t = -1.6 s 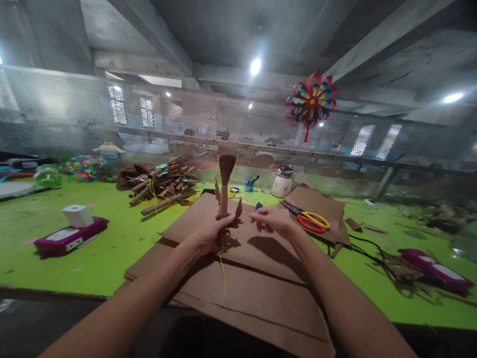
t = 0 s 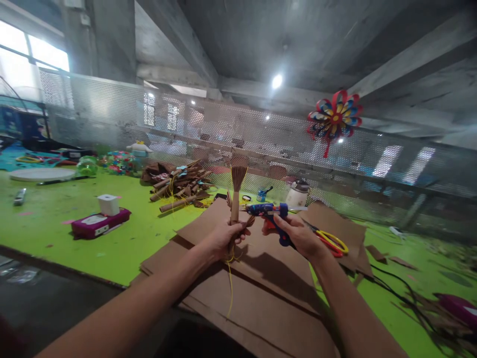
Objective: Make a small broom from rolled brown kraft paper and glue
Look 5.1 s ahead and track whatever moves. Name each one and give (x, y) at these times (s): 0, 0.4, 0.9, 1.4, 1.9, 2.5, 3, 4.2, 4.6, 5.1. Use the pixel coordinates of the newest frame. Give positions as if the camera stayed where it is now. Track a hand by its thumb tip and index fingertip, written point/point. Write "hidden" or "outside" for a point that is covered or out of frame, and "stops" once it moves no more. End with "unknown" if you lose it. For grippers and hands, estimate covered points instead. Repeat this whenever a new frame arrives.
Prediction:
blue hot glue gun: (271, 213) (271, 212) (270, 212) (270, 212) (271, 212) (271, 212) (272, 211) (280, 222) (275, 227) (274, 234)
right hand: (276, 218)/(269, 227) (275, 216)/(270, 227) (275, 216)/(268, 225) (274, 215)/(268, 226) (275, 215)/(270, 227) (274, 215)/(270, 227) (275, 214)/(269, 224) (281, 230)/(280, 225) (283, 229)/(279, 224) (253, 224)/(252, 229)

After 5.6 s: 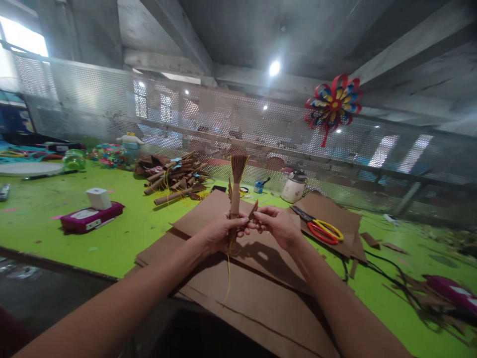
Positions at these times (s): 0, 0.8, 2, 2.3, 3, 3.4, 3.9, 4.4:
brown paper broom with yellow string: (236, 200) (245, 204) (248, 207) stops
small fringed brown paper piece: (253, 210) (263, 202) stops
left hand: (249, 221)/(252, 221) (252, 229)/(252, 232) (255, 234)/(254, 235) stops
right hand: (257, 214)/(256, 216) (264, 207)/(262, 208) stops

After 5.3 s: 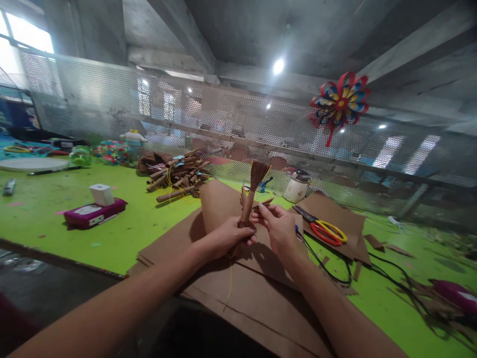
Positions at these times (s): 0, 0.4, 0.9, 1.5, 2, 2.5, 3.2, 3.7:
small fringed brown paper piece: (266, 203) (266, 203) (265, 203) (265, 203) (265, 203) (265, 203) (264, 203) (257, 195)
left hand: (257, 233)/(259, 233) (258, 230)/(263, 223) (258, 228)/(260, 224) (258, 228)/(261, 225) (257, 227)/(261, 220) (257, 227)/(260, 225) (252, 230)/(258, 226) (248, 210)/(252, 218)

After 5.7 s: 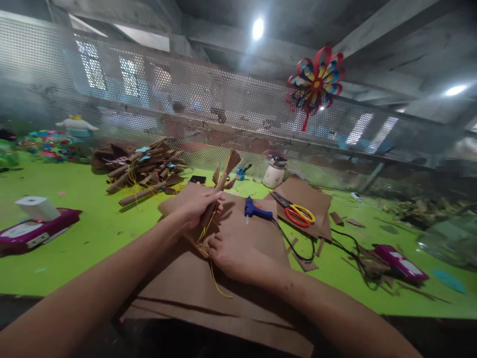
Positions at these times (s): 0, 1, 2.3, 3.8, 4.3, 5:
brown paper broom with yellow string: (219, 189) (202, 192) (235, 190) (193, 178) (232, 200) (244, 210)
small fringed brown paper piece: (230, 183) (212, 181) (242, 174) (205, 168) (247, 198) (243, 197)
left hand: (222, 196)/(223, 201) (203, 193)/(211, 198) unknown
right hand: (218, 260)/(209, 258) (211, 257)/(204, 263) (237, 213)/(228, 215) (247, 325)/(235, 316) (257, 196)/(251, 191) (256, 197)/(254, 200)

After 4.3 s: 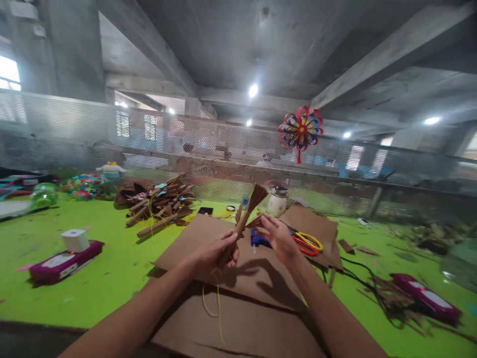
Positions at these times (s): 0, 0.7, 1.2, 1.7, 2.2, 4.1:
brown paper broom with yellow string: (241, 225) (253, 235) (238, 224) (214, 218) (151, 221) (167, 242)
small fringed brown paper piece: (254, 223) (251, 222) (249, 221) (222, 211) hidden hidden
left hand: (238, 235)/(243, 240) (246, 250)/(248, 255) (236, 234)/(237, 238) (215, 223)/(218, 226) (148, 248)/(152, 245) (228, 253)/(231, 248)
right hand: (263, 221)/(257, 217) (262, 221)/(261, 225) (267, 218)/(261, 221) (230, 268)/(228, 273) (231, 276)/(229, 277) (226, 288)/(226, 278)

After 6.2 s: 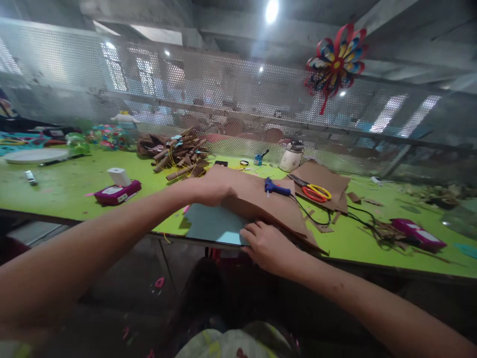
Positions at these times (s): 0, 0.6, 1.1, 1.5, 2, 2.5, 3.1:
left hand: (219, 201)/(231, 203) (213, 211)/(226, 213) (212, 214)/(221, 214) (216, 212)/(224, 207) (216, 214)/(224, 209) (218, 215)/(224, 209) (221, 207)/(223, 203)
right hand: (245, 250)/(246, 243) (223, 247)/(227, 244) (235, 248)/(240, 245) (249, 249)/(250, 244) (250, 247)/(250, 248) (281, 244)/(284, 243) (306, 246)/(302, 246)

